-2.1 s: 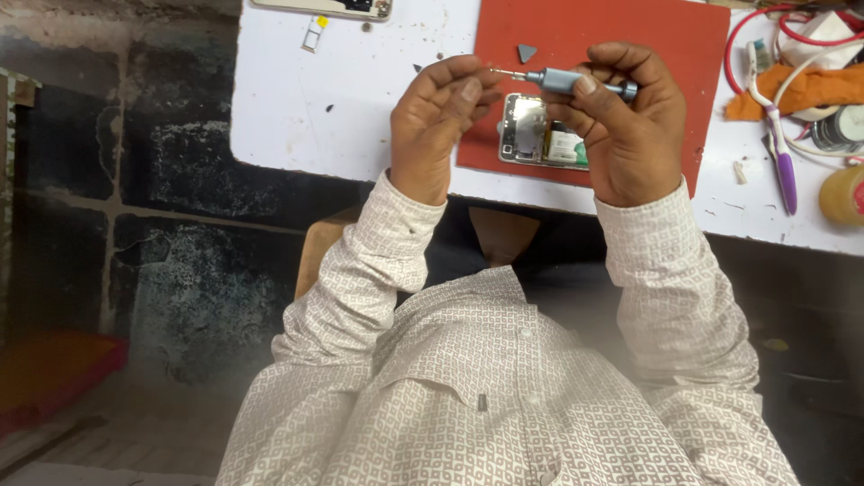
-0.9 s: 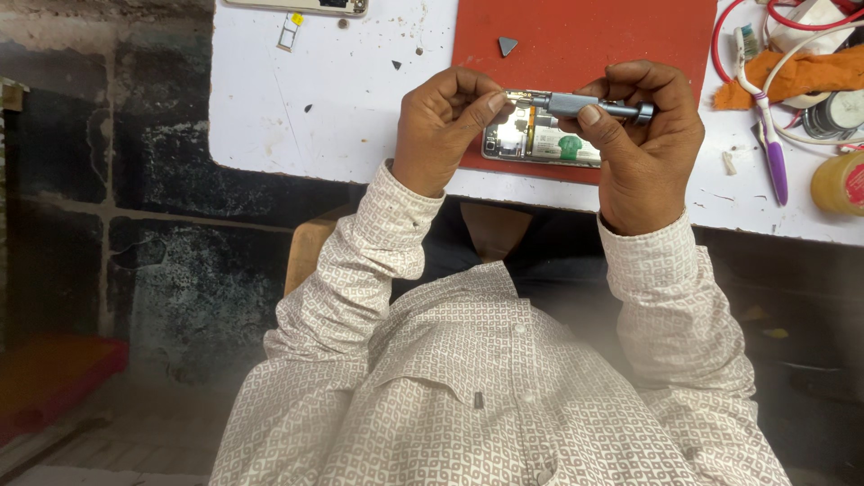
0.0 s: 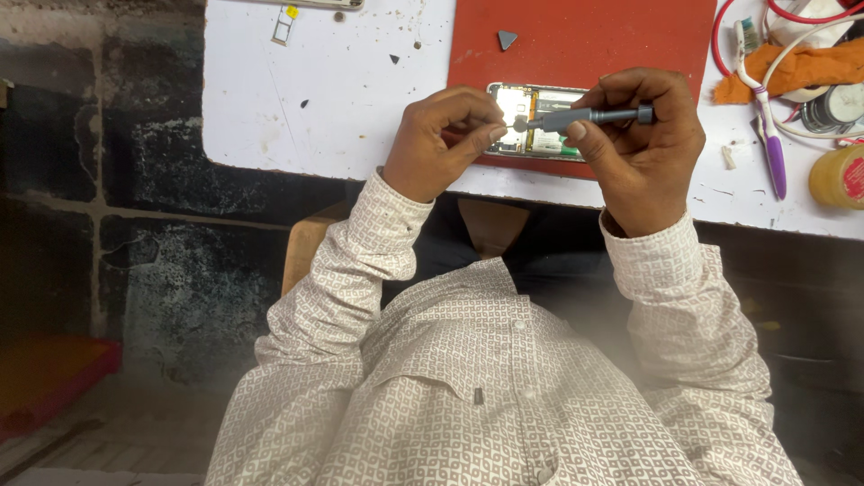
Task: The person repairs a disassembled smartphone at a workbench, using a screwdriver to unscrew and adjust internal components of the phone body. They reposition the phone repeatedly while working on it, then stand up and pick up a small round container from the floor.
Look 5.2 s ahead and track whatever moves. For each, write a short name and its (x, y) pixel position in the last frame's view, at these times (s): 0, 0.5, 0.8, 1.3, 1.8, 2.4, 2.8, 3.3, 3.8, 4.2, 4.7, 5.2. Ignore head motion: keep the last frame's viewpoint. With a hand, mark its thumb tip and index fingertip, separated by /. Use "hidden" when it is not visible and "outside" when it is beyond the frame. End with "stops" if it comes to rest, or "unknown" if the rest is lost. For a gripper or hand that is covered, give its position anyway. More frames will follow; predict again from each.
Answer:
grey-blue precision screwdriver: (572, 119) (551, 137) (551, 138) (547, 139) (533, 133) (520, 135) (510, 132) (503, 136) (508, 132) (505, 128) (507, 130) (624, 122)
left hand: (501, 131)/(499, 123) (439, 108)/(443, 111) (441, 108)/(444, 113) (443, 110)/(446, 114) (445, 110)/(448, 116) (481, 153)/(467, 128) (499, 162)/(483, 92) (501, 126)/(434, 21) (453, 86)/(394, 9) (398, 94)/(373, 60) (494, 163)/(469, 76) (378, 89)/(361, 85)
right hand: (570, 121)/(613, 91) (540, 147)/(562, 108) (539, 148)/(559, 108) (540, 151)/(555, 109) (526, 144)/(534, 109) (523, 149)/(512, 123) (484, 144)/(491, 101) (475, 166)/(486, 97) (500, 161)/(491, 95) (499, 148)/(482, 87) (503, 140)/(489, 91) (616, 122)/(653, 92)

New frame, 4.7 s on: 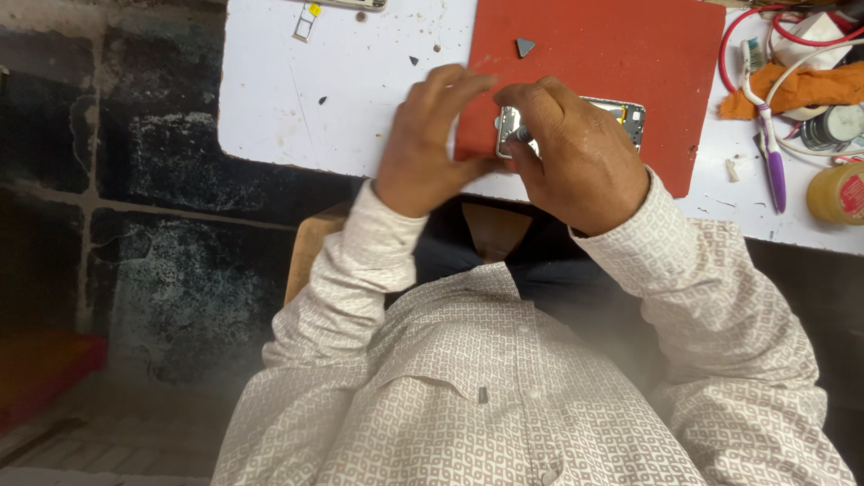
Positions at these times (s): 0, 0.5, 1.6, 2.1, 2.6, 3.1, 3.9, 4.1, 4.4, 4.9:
grey-blue precision screwdriver: (521, 135) (632, 133) (652, 147) (676, 217) (598, 220) (591, 214) (586, 198) (586, 197) (591, 190) (618, 119)
left hand: (503, 168)/(485, 82) (390, 91)/(374, 86) (492, 127)/(470, 103) (554, 181)/(532, 134) (537, 197)/(517, 160) (530, 186)/(512, 148) (526, 165)/(507, 132) (526, 163)/(506, 131) (529, 163)/(509, 123) (501, 161)/(485, 138)
right hand: (516, 145)/(505, 96) (625, 133)/(661, 105) (653, 151)/(697, 144) (677, 222)/(725, 217) (599, 231)/(634, 215) (589, 228)/(619, 220) (584, 214)/(615, 212) (575, 212)/(608, 218) (585, 206)/(619, 200) (606, 132)/(656, 111)

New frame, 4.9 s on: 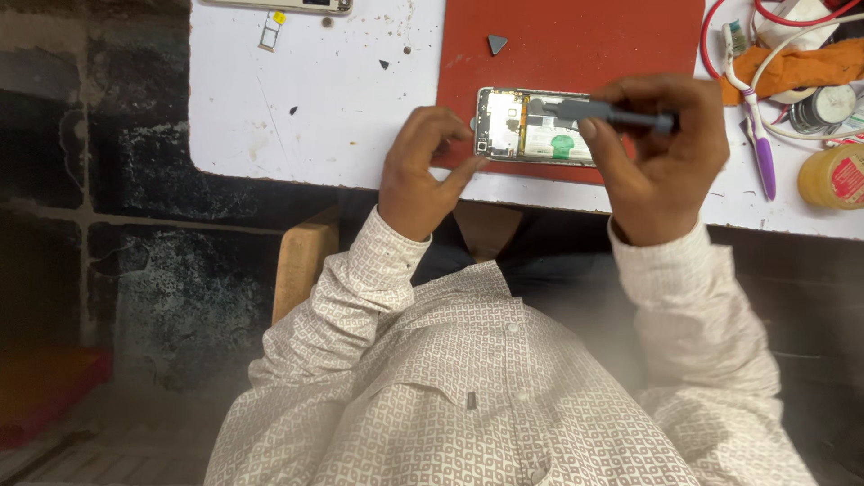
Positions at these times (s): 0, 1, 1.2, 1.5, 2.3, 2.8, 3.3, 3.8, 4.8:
grey-blue precision screwdriver: (598, 112) (538, 66) (538, 65) (537, 63) (524, 62) (505, 58) (501, 63) (508, 53) (499, 72)
left hand: (484, 160)/(465, 137) (492, 166)/(479, 149) (492, 167)/(479, 150) (492, 167)/(481, 151) (492, 165)/(477, 149) (465, 42)/outside (477, 50)/outside (470, 33)/outside (501, 94)/outside
right hand: (586, 126)/(635, 102) (529, 81)/(545, 50) (526, 80)/(543, 48) (526, 80)/(542, 46) (504, 78)/(518, 47) (464, 79)/(483, 1) (462, 85)/(483, 20) (496, 75)/(496, 5) (481, 61)/(491, 21)

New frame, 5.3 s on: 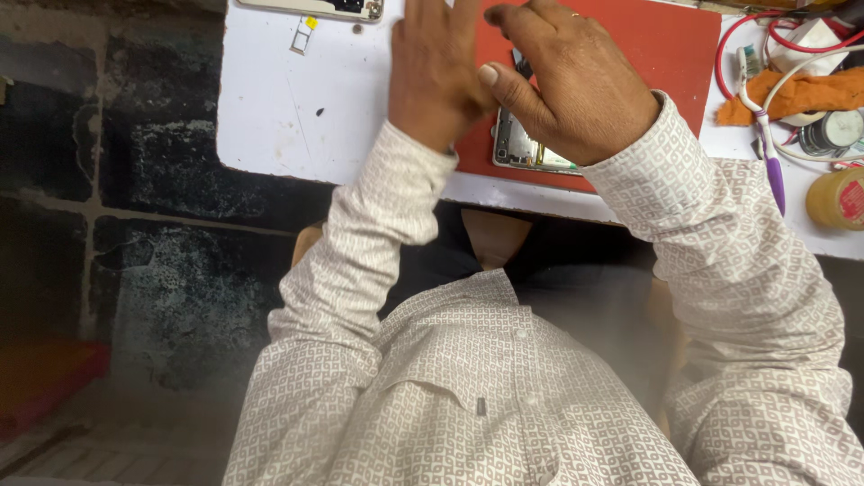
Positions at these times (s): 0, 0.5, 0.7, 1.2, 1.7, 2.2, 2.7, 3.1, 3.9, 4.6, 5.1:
grey-blue precision screwdriver: (522, 68) (524, 76) (531, 66) (523, 72) (529, 66) (532, 67) (633, 121) (635, 135) (650, 143) (650, 144) (655, 150)
right hand: (486, 72)/(505, 19) (514, 79)/(503, 25) (506, 77)/(514, 30) (501, 84)/(506, 34) (497, 78)/(501, 32) (512, 82)/(516, 50) (629, 113)/(657, 109) (635, 129)/(661, 127) (650, 139)/(677, 139) (650, 140)/(676, 142) (656, 149)/(680, 155)

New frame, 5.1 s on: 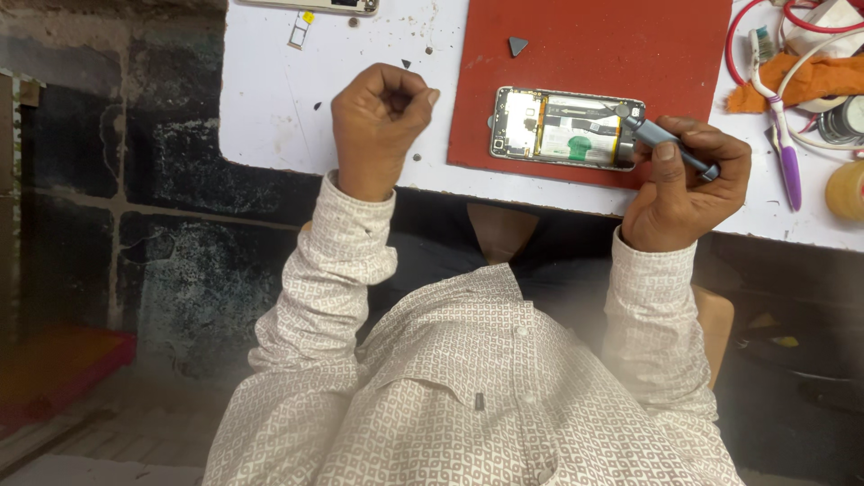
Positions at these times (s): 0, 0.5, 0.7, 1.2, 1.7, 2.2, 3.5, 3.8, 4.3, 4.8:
grey-blue precision screwdriver: (664, 140) (613, 161) (610, 159) (613, 159) (615, 154) (562, 153) (527, 130) stops
left hand: (433, 95)/(422, 93) (527, 143)/(514, 120) (534, 142)/(520, 118) (535, 141)/(521, 121) (522, 152)/(514, 127) (459, 144)/(451, 136) (524, 156)/(477, 54) (508, 106)/outside (511, 109)/outside (461, 101)/(444, 50)
right hand: (665, 139)/(691, 145) (613, 171)/(645, 165) (609, 169)/(645, 157) (614, 163)/(647, 152) (609, 156)/(649, 137) (560, 161)/(569, 130) (497, 160)/(507, 74) (494, 158)/(509, 84) (497, 148)/(515, 82) (526, 142)/(507, 109)

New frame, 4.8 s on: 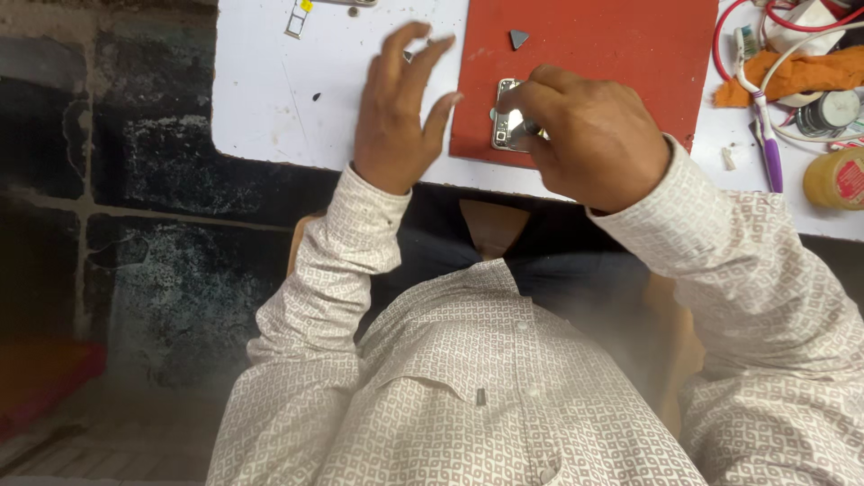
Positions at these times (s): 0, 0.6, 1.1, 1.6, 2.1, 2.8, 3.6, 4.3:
grey-blue precision screwdriver: (528, 127) (530, 126) (523, 131) (661, 132) (710, 161) (715, 185) (707, 185) (711, 203)
left hand: (456, 96)/(440, 44) (469, 138)/(469, 115) (451, 111)/(449, 98) (421, 24)/(405, 16) (409, 13)/(398, 15) (394, 13)/(384, 14) (409, 11)/(396, 3) (396, 43)/(391, 41)
right hand: (525, 136)/(506, 103) (517, 139)/(508, 94) (528, 143)/(512, 111) (651, 134)/(691, 113) (703, 158)/(739, 160) (711, 182)/(742, 189) (706, 188)/(737, 190) (707, 201)/(741, 210)

